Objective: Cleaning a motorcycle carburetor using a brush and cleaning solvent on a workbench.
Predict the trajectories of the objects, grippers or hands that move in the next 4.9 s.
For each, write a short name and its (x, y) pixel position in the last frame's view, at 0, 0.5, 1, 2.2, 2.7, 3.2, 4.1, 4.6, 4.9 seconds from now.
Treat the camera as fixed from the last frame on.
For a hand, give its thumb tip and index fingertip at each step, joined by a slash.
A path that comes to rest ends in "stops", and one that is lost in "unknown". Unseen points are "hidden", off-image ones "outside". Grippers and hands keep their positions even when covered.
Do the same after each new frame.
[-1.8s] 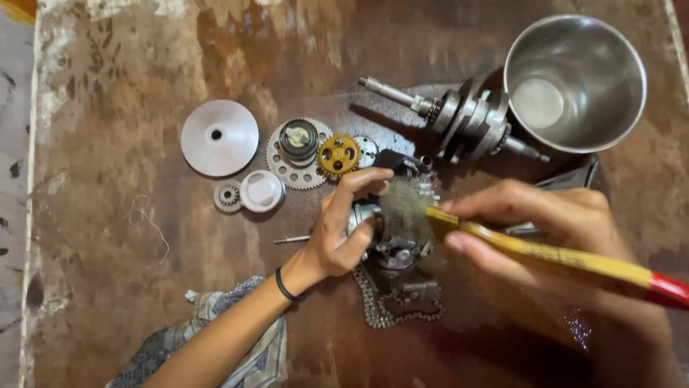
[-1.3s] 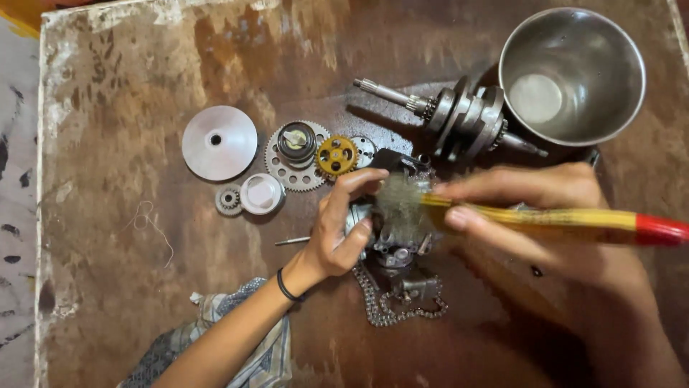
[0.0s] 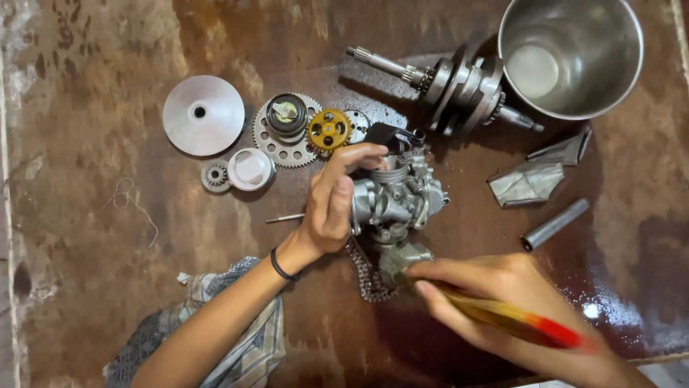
yellow paintbrush with red tip: (484, 307) (487, 310) (482, 307) (488, 281) (504, 259) (507, 273) (431, 342) (486, 330) (513, 320)
metal carburetor: (396, 205) (390, 201) (390, 200) (395, 196) (395, 201) (395, 206) (388, 204) (414, 236) (420, 236)
left hand: (345, 174)/(377, 146) (346, 174)/(375, 147) (348, 173)/(376, 146) (357, 175)/(377, 165) (356, 181)/(376, 164) (354, 186)/(377, 171) (354, 187)/(374, 167) (475, 156)/(451, 123) (491, 148)/(458, 137)
right hand: (432, 285)/(419, 264) (418, 270)/(412, 254) (430, 269)/(421, 249) (464, 245)/(448, 242) (488, 221)/(458, 231) (483, 237)/(458, 252) (408, 306)/(411, 299) (464, 287)/(472, 252) (469, 277)/(465, 254)

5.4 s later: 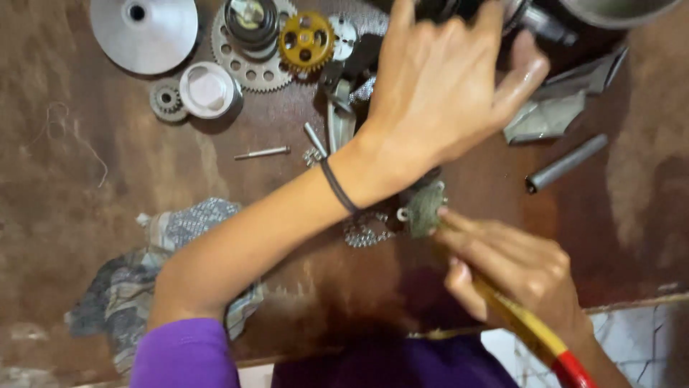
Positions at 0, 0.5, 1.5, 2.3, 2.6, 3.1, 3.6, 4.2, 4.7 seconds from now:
yellow paintbrush with red tip: (495, 296) (512, 296) (547, 262) (535, 257) (554, 180) (530, 205) (528, 208) (531, 218) (564, 249)
metal carburetor: (422, 175) (427, 161) (437, 128) (428, 129) (425, 129) (433, 116) (433, 114) (437, 115) (440, 124)
left hand: (541, 49)/(493, 30) (534, 54)/(493, 27) (437, 158)/(476, 67) unknown
right hand: (464, 244)/(452, 224) (452, 255)/(444, 227) (483, 239)/(471, 225) (493, 272)/(486, 218) (526, 171)/(511, 116) (493, 153)/(478, 130) (463, 188)/(459, 147) (471, 207)/(472, 185) (489, 254)/(508, 210)

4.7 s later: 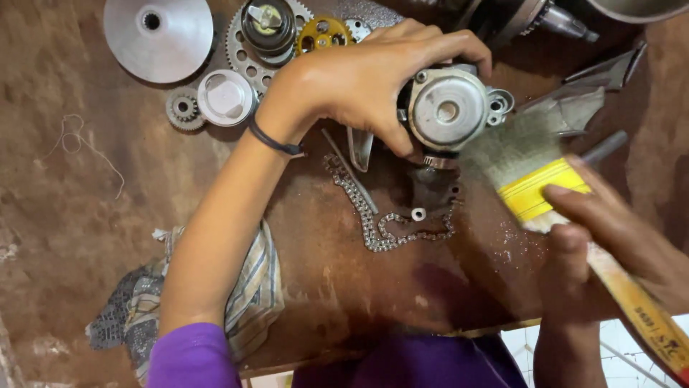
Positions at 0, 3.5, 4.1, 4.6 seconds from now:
yellow paintbrush with red tip: (581, 242) hidden (547, 264) (529, 286)
left hand: (414, 158)/(482, 71) (399, 158)/(472, 70) stops

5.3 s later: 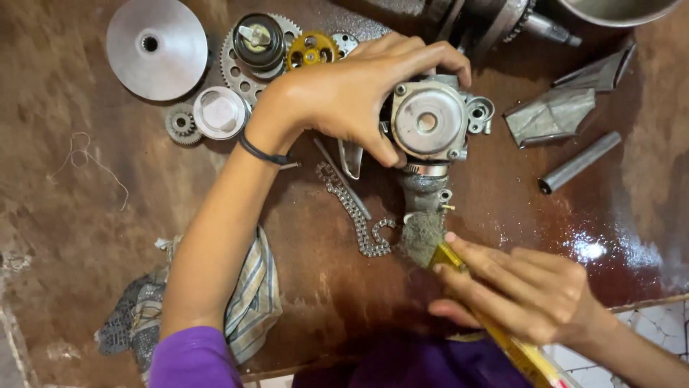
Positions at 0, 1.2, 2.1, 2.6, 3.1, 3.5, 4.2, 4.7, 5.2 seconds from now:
yellow paintbrush with red tip: (484, 307) (501, 304) (557, 286) (532, 273) (523, 277) (538, 273) (506, 263) (480, 268) (470, 266)
metal carburetor: (431, 137) (448, 138) (440, 123) (437, 128) (429, 144) (429, 135) (434, 125) (438, 127) (441, 127)
left hand: (390, 166)/(459, 79) (436, 175)/(469, 79) (435, 157)/(462, 66) (449, 160)/(479, 73) (496, 91)/(472, 94) (484, 59)/(477, 89) (482, 46)/(475, 83) (485, 47)/(470, 90) (483, 37)/(467, 98)
right hand: (452, 294)/(464, 260) (469, 279)/(475, 272) (518, 253)/(517, 229) (486, 245)/(479, 218) (484, 245)/(479, 219) (490, 237)/(485, 207) (442, 259)/(430, 217) (417, 254)/(434, 242) (445, 267)/(435, 250)

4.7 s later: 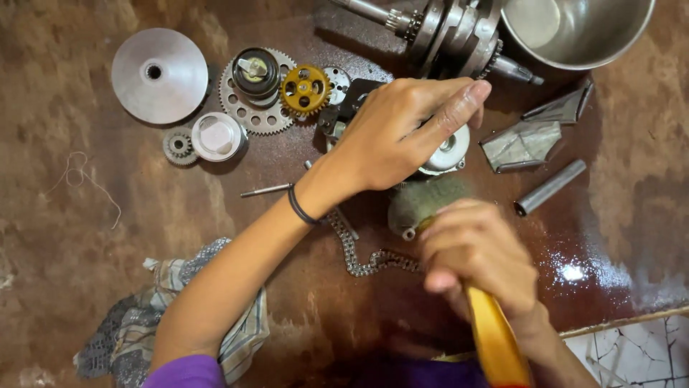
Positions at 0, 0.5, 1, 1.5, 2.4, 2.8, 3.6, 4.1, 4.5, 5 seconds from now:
yellow paintbrush with red tip: (474, 291) (465, 288) (493, 284) (533, 277) (505, 260) (505, 288) (564, 239) (570, 233) (503, 283) (543, 268)
left hand: (479, 96)/(465, 128) (477, 89)/(462, 134) (467, 112)/(498, 84) (458, 104)/(433, 115) (456, 108)/(452, 110) (453, 105)/(454, 108) (452, 100)/(449, 106) (442, 107)/(455, 118) (440, 111)/(442, 117) (429, 86)/(425, 116)
right hand: (417, 277)/(432, 265) (442, 289)/(432, 273) (467, 266)/(462, 207) (516, 278)/(500, 234) (476, 245)/(486, 223) (492, 277)/(493, 250) (526, 235)/(532, 205) (497, 238)/(498, 194) (480, 283)/(474, 236) (504, 275)/(503, 239)

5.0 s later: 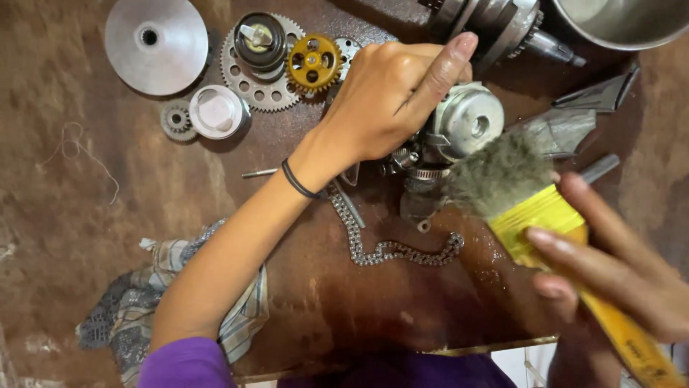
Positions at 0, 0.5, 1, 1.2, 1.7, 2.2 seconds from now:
yellow paintbrush with red tip: (576, 264) (540, 275) (540, 272) (518, 277) (495, 280) (541, 267)
left hand: (466, 50)/(455, 88) (464, 55)/(464, 91) (470, 39)/(471, 81) (462, 39)/(470, 90) (478, 73)/(471, 74) (479, 78)/(475, 69)
right hand: (529, 268)/(532, 229) (498, 271)/(498, 233) (487, 260)/(492, 228) (471, 258)/(476, 231) (490, 267)/(476, 235) (515, 232)/(508, 218)

